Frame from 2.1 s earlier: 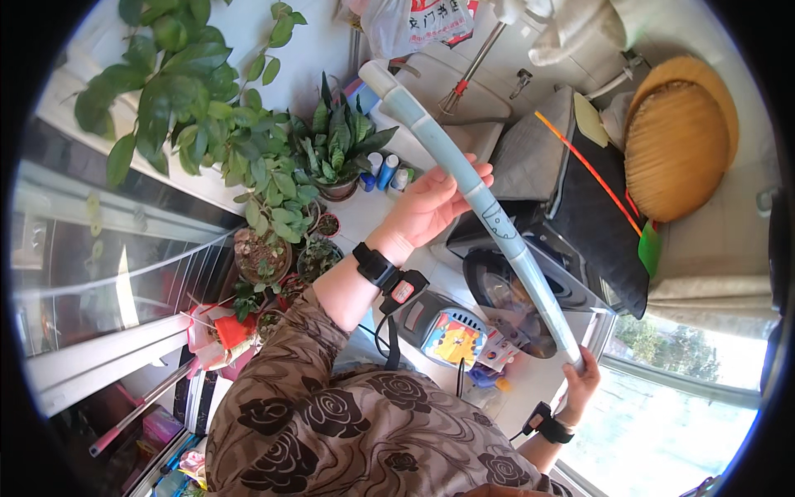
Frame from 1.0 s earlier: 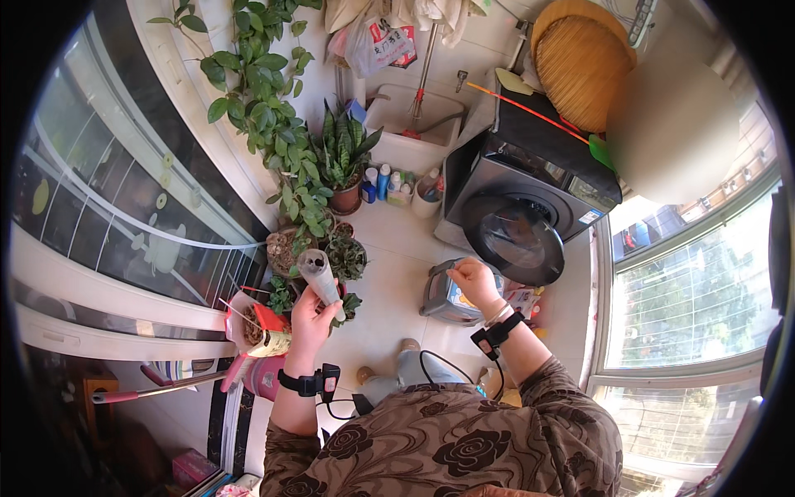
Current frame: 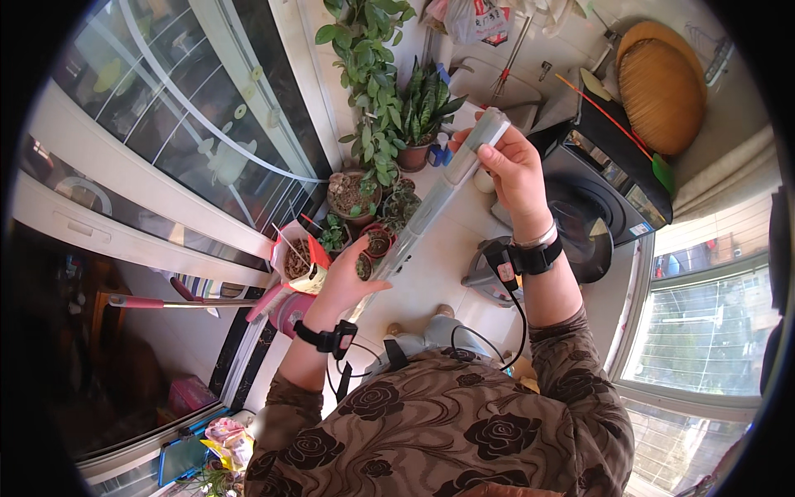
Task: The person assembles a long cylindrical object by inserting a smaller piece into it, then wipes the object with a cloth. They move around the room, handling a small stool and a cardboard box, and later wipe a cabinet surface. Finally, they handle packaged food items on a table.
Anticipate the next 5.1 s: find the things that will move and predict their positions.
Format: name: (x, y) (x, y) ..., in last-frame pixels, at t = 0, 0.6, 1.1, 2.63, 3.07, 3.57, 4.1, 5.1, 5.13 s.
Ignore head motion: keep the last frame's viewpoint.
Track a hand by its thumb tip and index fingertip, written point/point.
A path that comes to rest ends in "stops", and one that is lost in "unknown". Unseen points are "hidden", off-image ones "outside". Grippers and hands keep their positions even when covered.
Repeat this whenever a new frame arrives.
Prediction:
light blue wallpaper roll: (430, 209) (438, 206) (457, 196) (380, 215) (370, 229) (388, 275) (324, 393) (454, 229) (458, 228)
gray plastic stool with cartoon cushion: (489, 273) (489, 273) (489, 273) (489, 273) (489, 273) (489, 273) (489, 273) (512, 270) (512, 269)
left hand: (385, 284)/(363, 237) (334, 296)/(321, 278) (347, 267)/(332, 248) (301, 298)/(285, 284) (290, 313)/(274, 300) (324, 367)/(307, 355) (308, 470)/(295, 468) (444, 310)/(442, 304) (454, 302)/(452, 294)
right hand: (481, 146)/(473, 122) (555, 136)/(536, 123) (507, 166)/(498, 159) (504, 187)/(504, 186) (502, 191)/(506, 182) (519, 233)/(522, 236) (427, 291)/(428, 284) (543, 286)/(547, 295) (544, 283)/(546, 291)

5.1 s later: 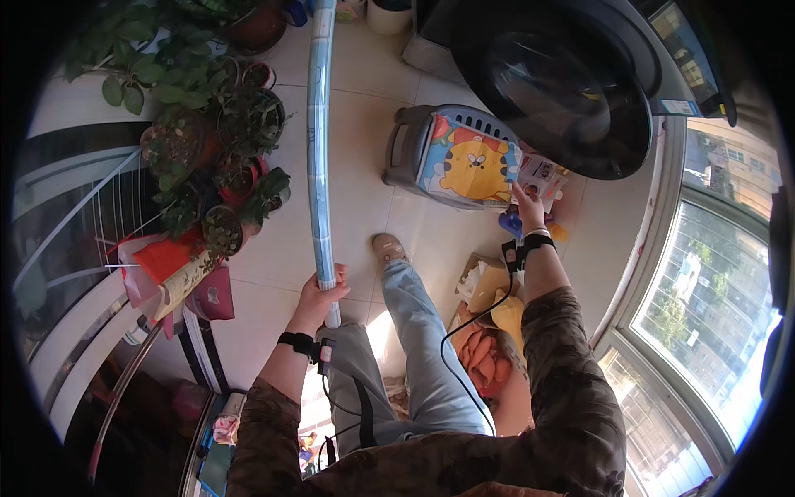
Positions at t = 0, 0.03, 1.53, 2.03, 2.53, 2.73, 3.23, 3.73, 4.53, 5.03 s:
light blue wallpaper roll: (319, 143) (327, 137) (282, 455) (188, 491) (142, 459) (118, 441) (75, 399) (53, 361) (43, 336) (38, 331)
gray plastic stool with cartoon cushion: (457, 158) (457, 156) (274, 383) (185, 434) (112, 400) (87, 371) (63, 321) (47, 264) (38, 256) (39, 267)
left hand: (339, 300)/(333, 290) (351, 279)/(346, 264) outside/(327, 491) outside (168, 467)/(168, 467) (140, 451)/(140, 451) (92, 408)/(92, 408) (64, 368)/(64, 368) (47, 341)/(48, 342) (42, 336)/(42, 336)
right hand: (513, 186)/(521, 193) (515, 181)/(520, 187) (223, 373)/(242, 362) (138, 419)/(145, 427) (75, 386)/(82, 392) (55, 370)/(62, 371) (41, 321)/(45, 318) (31, 268)/(33, 264) (26, 255)/(28, 255) (28, 266)/(32, 264)

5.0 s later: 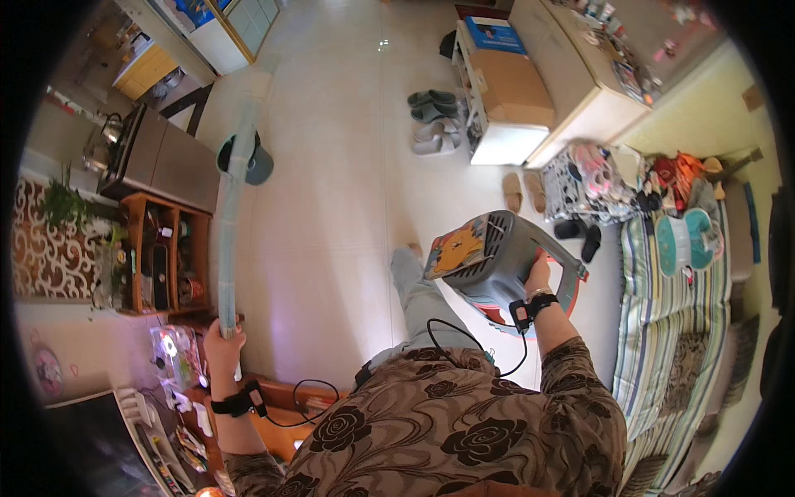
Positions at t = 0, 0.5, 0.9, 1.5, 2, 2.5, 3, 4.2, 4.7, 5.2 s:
light blue wallpaper roll: (230, 217) (249, 130) (254, 88) (211, 15) (237, 9) outside (330, 9) (376, 4) (365, 1) outside
gray plastic stool with cartoon cushion: (497, 265) (384, 123) (367, 103) (347, 16) outside (376, 7) (407, 74) (421, 94) stops
brown cardboard box: (512, 89) (512, 89) (512, 89) (512, 89) (512, 89) (512, 89) (512, 89) (510, 81) (503, 78) (526, 99)
left hand: (240, 336)/(236, 323) (233, 205)/(232, 199) (232, 137)/(231, 135) (223, 59)/(220, 59) (236, 44)/(233, 44) (258, 30)/(256, 30) (301, 26)/(302, 26) (342, 30)/(342, 30) (332, 29)/(333, 28) (334, 22)/(336, 21)
right hand: (547, 245)/(532, 253) (435, 127)/(423, 135) (415, 109)/(402, 114) (403, 9)/(389, 13) outside (419, 9)/(409, 12) (442, 85)/(432, 87) (496, 101)/(499, 110) (485, 101)/(486, 108) (508, 163)/(504, 165)

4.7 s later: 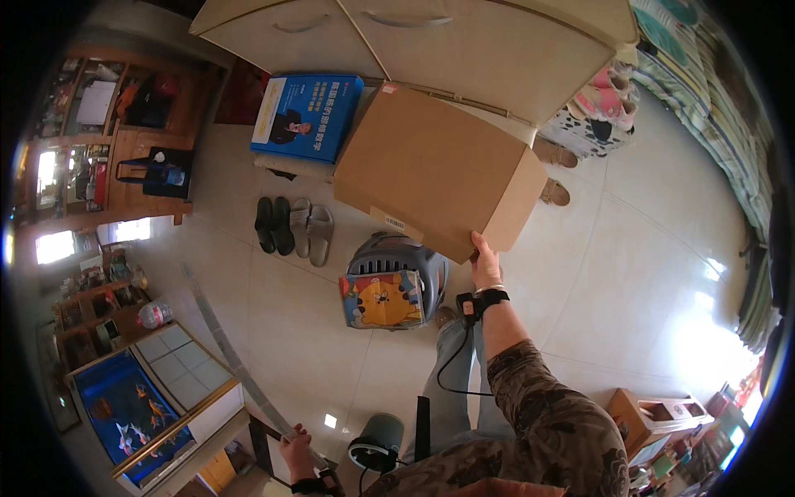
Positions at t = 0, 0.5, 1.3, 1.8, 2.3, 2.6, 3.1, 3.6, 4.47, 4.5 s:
light blue wallpaper roll: (234, 360) (210, 344) (274, 394) (500, 423) (728, 420) (640, 446) (545, 463) (459, 480) (371, 449) (366, 444)
brown cardboard box: (437, 171) (594, 262) hidden hidden (678, 31) stops
blue book-style box with portrait: (306, 117) (306, 117) (306, 117) (306, 117) (306, 117) (306, 117) (306, 117) (306, 117) (318, 147) (335, 155)
left hand: (303, 434)/(297, 427) (282, 419)/(274, 408) (399, 411)/(383, 406) (575, 349)/(561, 355) (694, 364)/(689, 373) (682, 436)/(680, 441) (608, 458)/(604, 459) (550, 488)/(542, 490) (444, 485)/(440, 485) (439, 483)/(436, 483)
right hand: (479, 234)/(481, 230) (636, 337)/(624, 325) (758, 193)/(749, 185) (722, 83)/(717, 83) (698, 74)/(696, 82) (691, 107)/(693, 105) (645, 200)/(638, 205) (454, 167)/(456, 175) (372, 165)/(375, 167) (402, 175)/(404, 172)

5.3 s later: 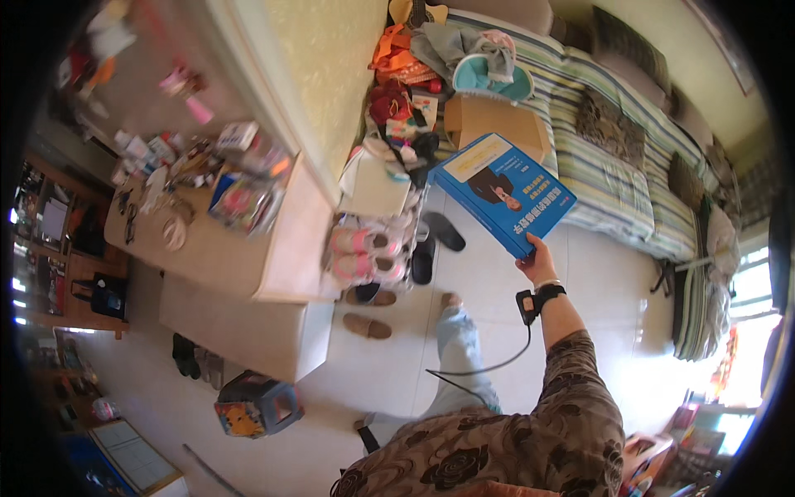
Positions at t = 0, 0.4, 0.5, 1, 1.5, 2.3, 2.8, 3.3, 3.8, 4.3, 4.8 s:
light blue wallpaper roll: (217, 476) (239, 490) outside outside outside outside outside outside outside outside outside
blue book-style box with portrait: (504, 194) (490, 112) (486, 115) (429, 156) stops
thin bamboo sticks: (234, 294) (234, 294) (234, 294) (234, 294) (234, 294) (197, 282) (220, 288) (246, 285) (219, 293) (179, 321) (195, 403)
left hand: (272, 462)/(274, 464) (314, 492)/outside outside outside outside outside outside outside outside outside outside
right hand: (529, 232)/(526, 233) (522, 147)/(525, 141) (511, 159)/(512, 152) (320, 336)/(313, 327) (266, 298)/(278, 281) (241, 293)/(243, 278) (270, 304)/(273, 298) (300, 301)/(306, 293) (273, 307)/(276, 301) (256, 345)/(262, 344) (260, 377)/(264, 368)

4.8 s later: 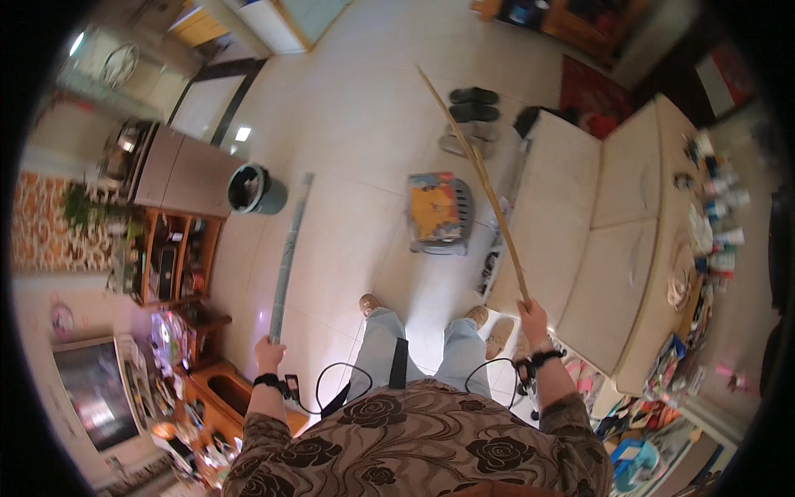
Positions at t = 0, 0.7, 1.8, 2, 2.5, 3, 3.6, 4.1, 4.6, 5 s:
light blue wallpaper roll: (287, 261) (264, 259) (234, 90) (221, 77) (206, 90) (200, 69) (197, 68) (188, 65) (197, 61) (198, 74)
thin bamboo sticks: (487, 189) (391, 187) outside hidden hidden hidden hidden hidden hidden hidden
left hand: (281, 347)/(272, 341) (232, 311)/(232, 306) (210, 126)/(211, 128) (202, 115)/(201, 117) (203, 113)/(201, 119) (194, 89)/(193, 96) (189, 91)/(186, 93) (193, 78)/(189, 80) (211, 57)/(206, 59) (220, 65)/(213, 66)
right hand: (518, 302)/(522, 302) (444, 221)/(466, 219) outside outside unknown

